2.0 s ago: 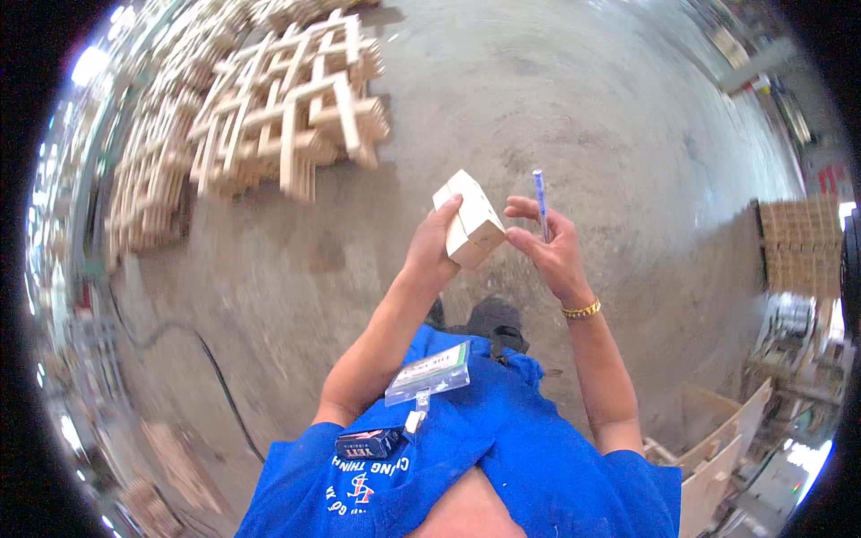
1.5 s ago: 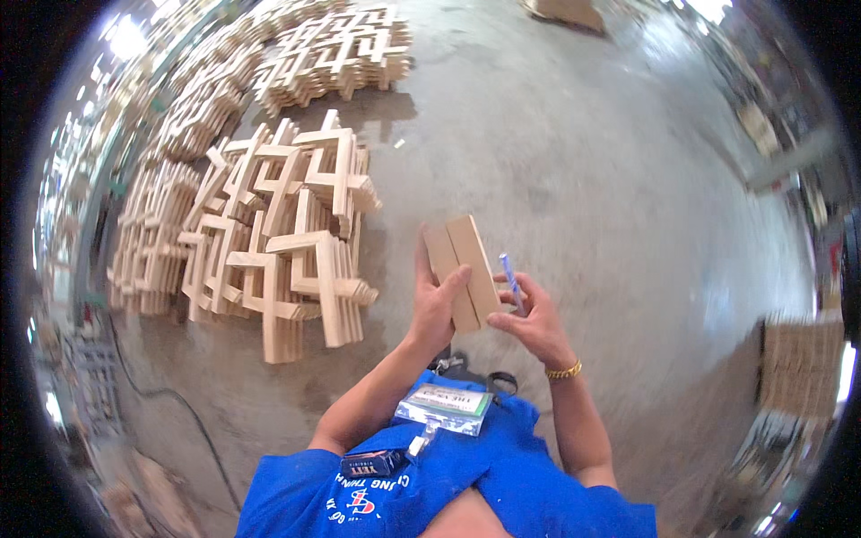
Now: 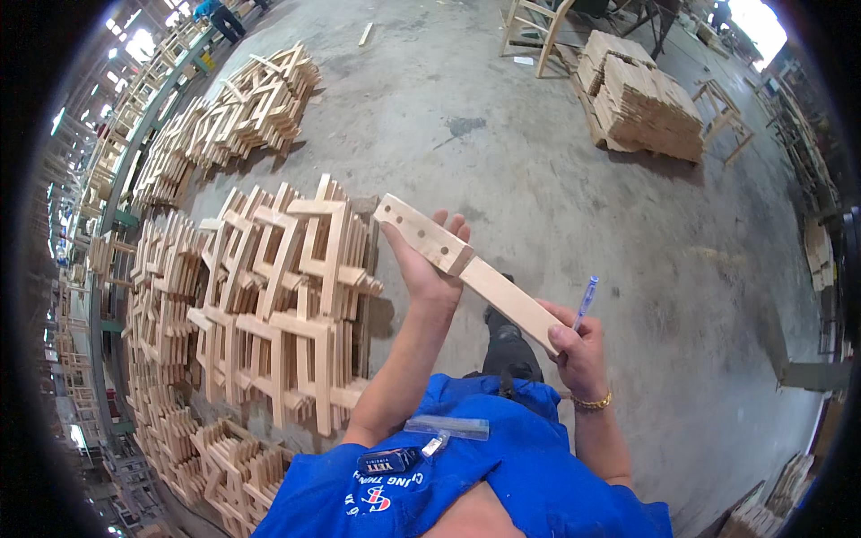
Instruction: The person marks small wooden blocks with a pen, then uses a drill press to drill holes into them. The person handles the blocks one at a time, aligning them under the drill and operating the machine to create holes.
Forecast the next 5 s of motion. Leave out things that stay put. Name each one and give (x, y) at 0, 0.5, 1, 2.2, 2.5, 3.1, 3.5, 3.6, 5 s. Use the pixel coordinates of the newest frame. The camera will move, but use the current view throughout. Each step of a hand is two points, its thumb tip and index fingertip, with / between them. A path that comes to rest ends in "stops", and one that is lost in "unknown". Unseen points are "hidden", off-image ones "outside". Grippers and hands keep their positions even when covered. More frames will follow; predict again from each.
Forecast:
wooden block with drilled holes: (424, 234) (398, 38) outside outside outside outside outside outside outside
wooden block with drilled holes: (513, 304) (465, 48) outside outside outside outside outside outside outside
blue ballpoint pen: (585, 304) (492, 35) outside outside outside outside outside outside outside
left hand: (378, 229)/(424, 214) (374, 37)/(398, 32) outside outside outside outside outside outside outside
right hand: (554, 330)/(536, 308) (488, 42)/(471, 55) outside outside outside outside outside outside outside

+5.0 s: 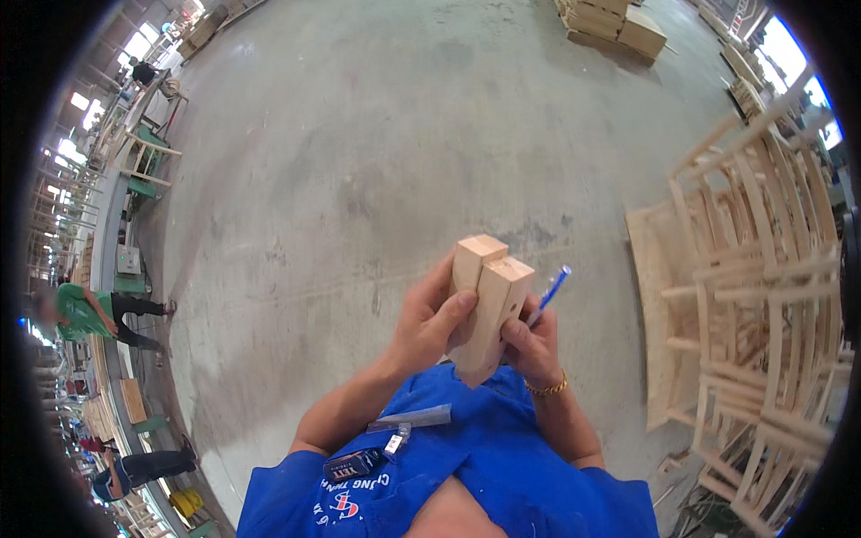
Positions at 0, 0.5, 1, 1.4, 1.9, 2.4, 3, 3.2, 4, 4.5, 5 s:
wooden block with drilled holes: (471, 273) (476, 7) outside outside outside outside outside outside stops
wooden block with drilled holes: (494, 317) (493, 12) outside outside outside outside outside outside stops
blue ballpoint pen: (548, 296) (532, 1) outside outside outside outside outside stops
left hand: (469, 294)/(471, 245) (466, 9)/(476, 18) outside outside outside outside outside outside outside outside outside
right hand: (509, 327)/(491, 289) (498, 10)/(487, 2) outside outside outside outside outside stops

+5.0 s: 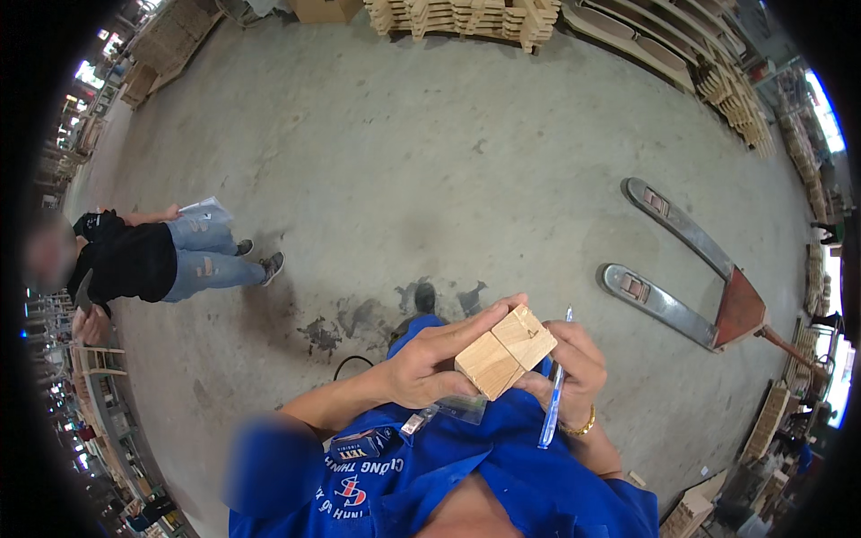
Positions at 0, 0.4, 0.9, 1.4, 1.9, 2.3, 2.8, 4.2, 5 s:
wooden block with drilled holes: (488, 366) (463, 369) (471, 384) (478, 396) (477, 388) (497, 390) (553, 364) (514, 476) (497, 481)
wooden block with drilled holes: (523, 336) (500, 339) (510, 354) (520, 367) (513, 355) (529, 356) (567, 322) (570, 442) (528, 426)
blue ballpoint pen: (556, 383) (542, 379) (552, 381) (563, 387) (553, 384) (568, 392) (587, 385) (619, 439) (726, 412)
left hand: (478, 396)/(503, 300) (447, 400)/(481, 302) (463, 406)/(492, 312) (478, 416)/(509, 332) (463, 414)/(494, 323) (479, 417)/(516, 334) (523, 394)/(537, 294) (486, 497)/(567, 405) (509, 484)/(548, 395)
right hand: (502, 383)/(530, 337) (486, 384)/(511, 332) (493, 395)/(518, 339) (502, 402)/(529, 346) (494, 396)/(523, 340) (526, 375)/(550, 327) (527, 379)/(581, 307) (557, 506)/(548, 447) (716, 452)/(706, 377)

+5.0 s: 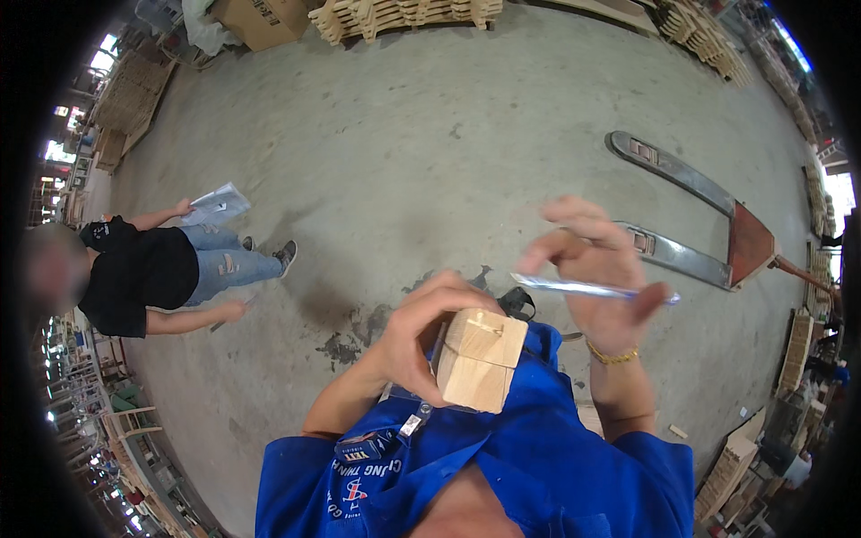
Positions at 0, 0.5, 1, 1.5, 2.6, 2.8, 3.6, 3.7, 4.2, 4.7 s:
wooden block with drilled holes: (472, 382) (465, 387) (464, 385) (453, 374) (454, 221) (531, 148) (678, 42) (680, 37) hidden hidden
wooden block with drilled holes: (484, 338) (459, 336) (456, 334) (445, 323) (455, 188) (525, 126) (674, 35) (675, 30) hidden hidden
blue ballpoint pen: (592, 289) (609, 360) (599, 359) (588, 350) (575, 207) (628, 136) (687, 69) (691, 62) hidden hidden
left hand: (486, 388)/(490, 311) (481, 385)/(452, 300) (477, 375)/(445, 302) (468, 366)/(436, 290) (465, 232)/(459, 160) (534, 161)/(526, 101) (684, 47)/(667, 35) (687, 40)/(673, 32) (683, 7)/(675, 7) (712, 13)/(706, 15)
right hand: (594, 318)/(568, 269) (543, 366)/(568, 350) (526, 358)/(554, 348) (513, 348)/(540, 336) (518, 194)/(538, 193) (585, 122)/(601, 127) (665, 62)/(671, 66) (671, 56)/(674, 60) (696, 33)/(687, 36) (740, 45)/(733, 48)

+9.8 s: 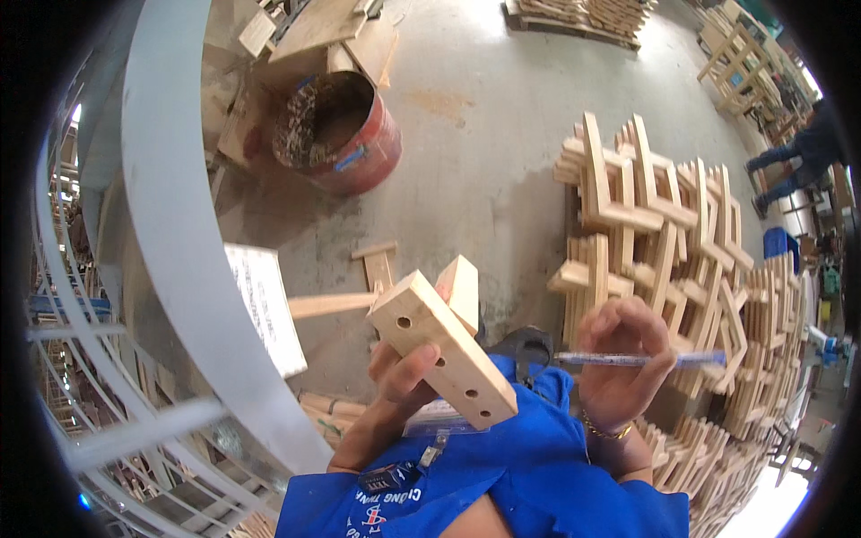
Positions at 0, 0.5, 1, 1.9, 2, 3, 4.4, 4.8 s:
wooden block with drilled holes: (443, 350) (449, 69) outside outside outside outside (364, 0) outside
wooden block with drilled holes: (459, 291) (449, 184) (462, 114) (444, 52) (446, 49) (343, 81) (322, 97) (322, 97)
blue ballpoint pen: (640, 359) outside outside outside outside outside outside outside
left hand: (458, 344)/(423, 311) (446, 69)/(440, 53) outside outside outside outside outside/(375, 2) outside
right hand: (661, 358)/(612, 310) (496, 41)/(492, 21) outside outside outside outside (402, 4)/(399, 9) outside

